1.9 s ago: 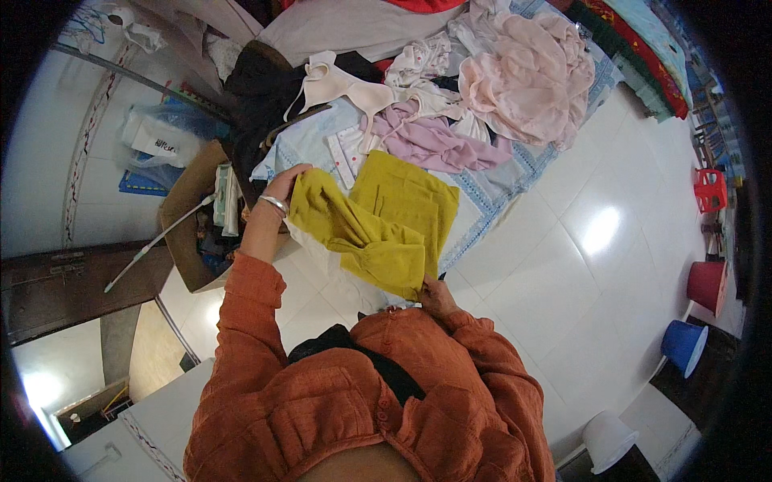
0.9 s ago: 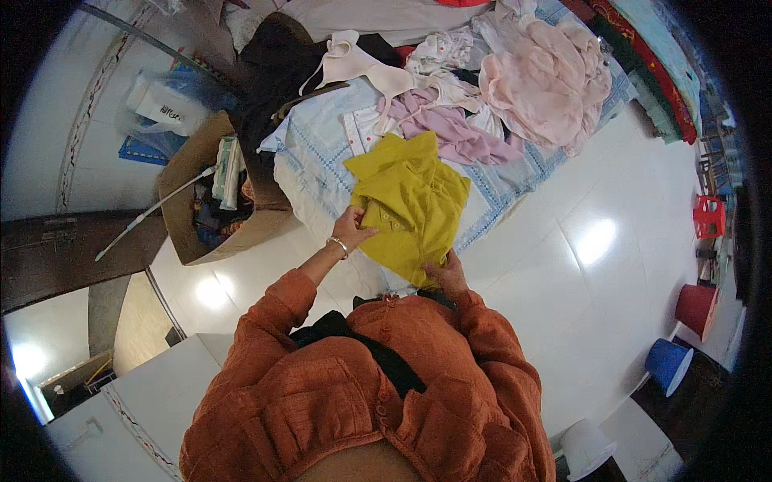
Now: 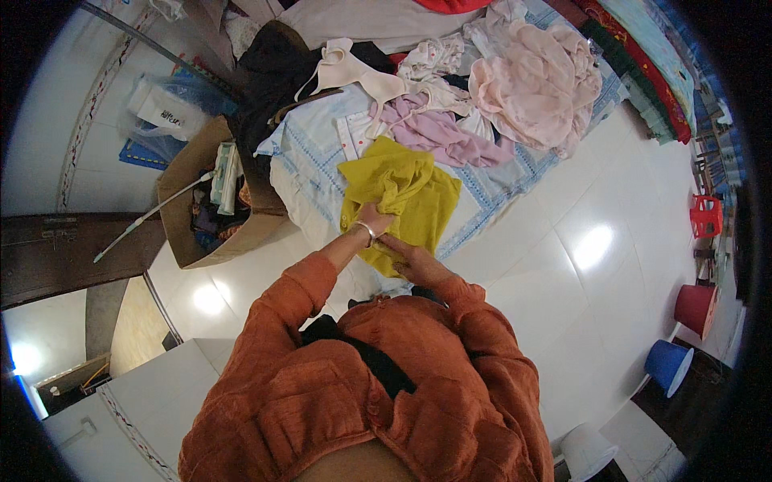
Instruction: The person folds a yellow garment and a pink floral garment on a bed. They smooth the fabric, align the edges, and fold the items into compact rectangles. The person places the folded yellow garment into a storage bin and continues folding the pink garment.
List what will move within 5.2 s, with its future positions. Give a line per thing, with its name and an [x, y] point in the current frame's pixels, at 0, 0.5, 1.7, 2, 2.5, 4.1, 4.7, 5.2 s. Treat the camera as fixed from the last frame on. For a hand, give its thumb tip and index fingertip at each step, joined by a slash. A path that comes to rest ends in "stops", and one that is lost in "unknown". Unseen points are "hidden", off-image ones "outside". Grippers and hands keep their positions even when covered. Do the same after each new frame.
mustard yellow shirt: [404, 205] [397, 210] [399, 165] [413, 198] [408, 201] [404, 199] [405, 201] [395, 201]
left hand: [395, 217]/[387, 206] [366, 216]/[367, 212] [336, 218]/[331, 209] [344, 221]/[351, 220] [334, 235]/[332, 231] [303, 192]/[317, 184] [296, 225]/[296, 220] [337, 251]/[336, 247]
right hand: [400, 261]/[391, 236] [431, 209]/[441, 216] [491, 152]/[495, 145] [487, 196]/[492, 195] [482, 211]/[507, 205] unknown

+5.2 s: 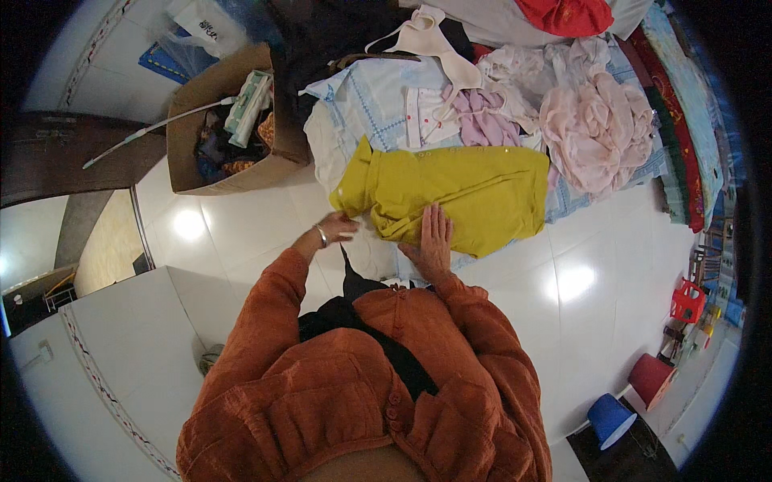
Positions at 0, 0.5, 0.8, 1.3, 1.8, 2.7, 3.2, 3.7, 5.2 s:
mustard yellow shirt: [442, 193] [446, 193] [445, 192] [444, 192] [483, 187] [487, 195] [456, 194] [458, 191] [480, 186]
left hand: [357, 221]/[355, 216] [374, 205]/[387, 206] [376, 201]/[381, 202] [364, 192]/[372, 189] [457, 204]/[445, 153] [429, 170]/[424, 150] [387, 192]/[369, 172] [395, 208]/[374, 193] [429, 212]/[441, 188]
right hand: [403, 242]/[429, 208] [397, 245]/[416, 211] [399, 239]/[415, 204] [409, 229]/[416, 200] [441, 222]/[444, 209] [450, 224]/[449, 213] [417, 254]/[411, 256] [422, 219]/[438, 197] [449, 219]/[475, 197]

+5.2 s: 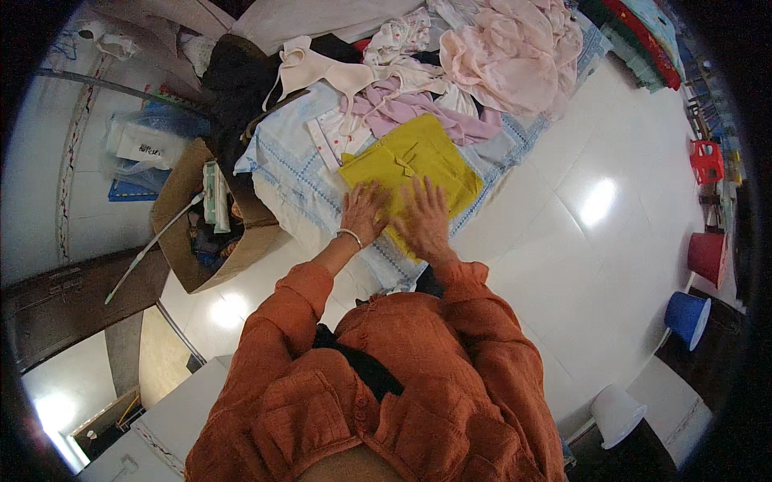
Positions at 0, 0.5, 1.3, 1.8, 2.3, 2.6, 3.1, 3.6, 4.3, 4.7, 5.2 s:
mustard yellow shirt: [413, 172] [413, 178] [404, 212] [401, 201] [402, 189] [390, 191] [387, 215] [394, 263] [412, 393] [391, 439] outside
left hand: [382, 219]/[382, 192] [367, 203]/[381, 183] [369, 211]/[374, 200] [358, 204]/[344, 182] [393, 209]/[391, 205] [404, 204]/[401, 201] [371, 220]/[376, 219] [373, 252]/[386, 252] [408, 378]/[404, 376] [397, 444]/[385, 434] [382, 480]/[380, 476]
right hand: [393, 219]/[408, 186] [396, 238]/[399, 210] [432, 238]/[424, 214] [462, 209]/[478, 203] [419, 229]/[408, 204] [395, 238]/[396, 214] [430, 209]/[423, 217] [428, 269]/[408, 259] [412, 405]/[421, 393] [371, 437]/[384, 433] outside

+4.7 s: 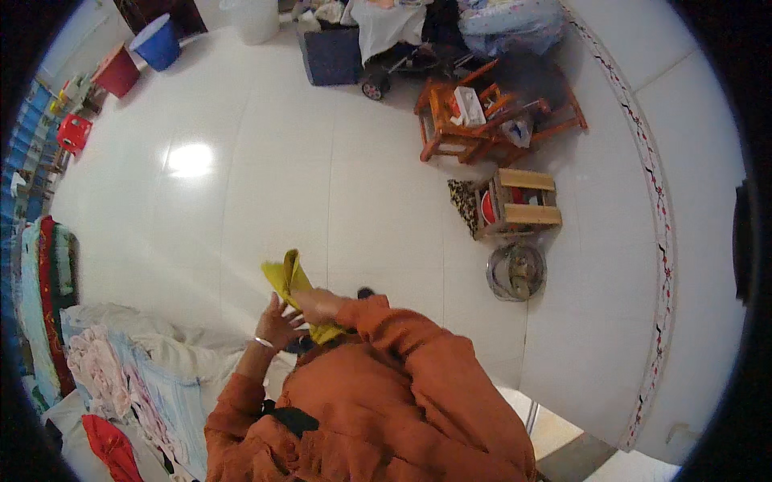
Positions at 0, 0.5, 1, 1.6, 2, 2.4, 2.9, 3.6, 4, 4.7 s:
mustard yellow shirt: [296, 287] [379, 228] [413, 155] [448, 105] [446, 64] [414, 38] [399, 13] outside outside outside
small folded white cloth: hidden outside outside outside outside outside outside outside outside [466, 9]
left hand: [272, 293]/[298, 298] [366, 234]/[374, 234] [401, 147]/[412, 153] [442, 89]/[450, 97] [423, 40]/[427, 46] [392, 16]/[394, 21] outside outside outside outside
right hand: [306, 313]/[297, 300] [381, 279]/[384, 259] [449, 183]/[432, 179] [466, 134]/[470, 133] [480, 70]/[476, 69] [446, 41]/[443, 42] [428, 13]/[426, 15] outside outside [468, 13]/[475, 12]

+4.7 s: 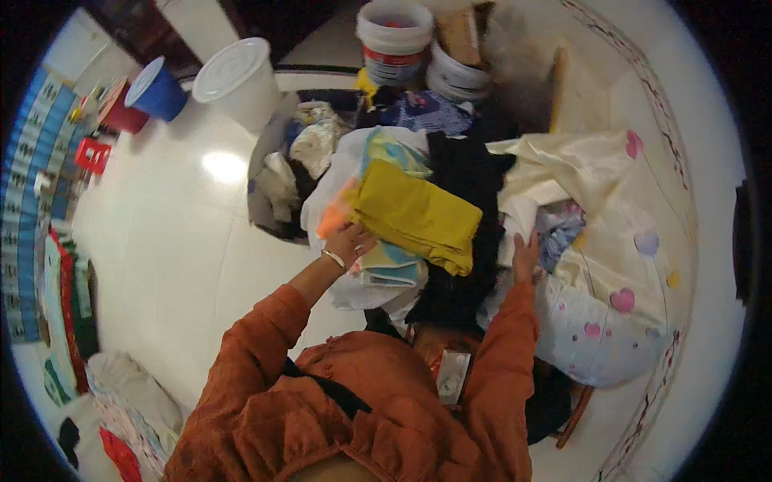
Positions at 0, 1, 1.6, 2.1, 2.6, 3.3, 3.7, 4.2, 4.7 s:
pink floral pajama top: [131, 438] [131, 438] [131, 438] [131, 438] [131, 438] [131, 438] [131, 438] [131, 438] [130, 418]
left hand: [357, 222]/[358, 218] outside/[160, 471] unknown
right hand: [520, 235]/[535, 228] [204, 392]/[194, 369] [200, 444]/[191, 439] [170, 449]/[167, 448] [149, 430]/[147, 427] [124, 417]/[123, 415] [122, 419]/[123, 419] [127, 419]/[127, 417] [139, 419]/[138, 418]

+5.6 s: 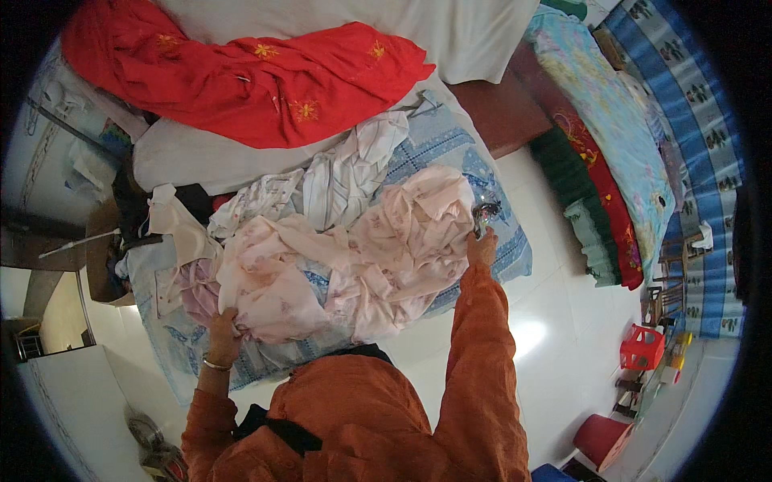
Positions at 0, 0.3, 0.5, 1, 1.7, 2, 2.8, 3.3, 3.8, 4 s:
pink floral pajama pants: [410, 247] [410, 247] [410, 247] [389, 250] [239, 371] [227, 395] [198, 336] [164, 335] [133, 318] [140, 322]
pink floral pajama top: [271, 280] [271, 280] [270, 281] [260, 288] [156, 351] stops
left hand: [236, 313]/[233, 308] [235, 311]/[233, 307] [244, 321]/[239, 311] [216, 318]/[218, 309] [150, 356]/[132, 335] [199, 376]/[200, 362] [124, 317]/[112, 299] [75, 306]/[74, 288] [46, 269]/[40, 260] [50, 272]/[58, 263]
right hand: [476, 233]/[487, 229] [490, 239]/[495, 238] [486, 241]/[497, 236] [367, 245]/[374, 238] [198, 394]/[187, 379] [206, 405]/[197, 392] [255, 184]/[237, 172] [191, 150]/[187, 152] [128, 84]/[121, 90] [105, 117]/[119, 104]

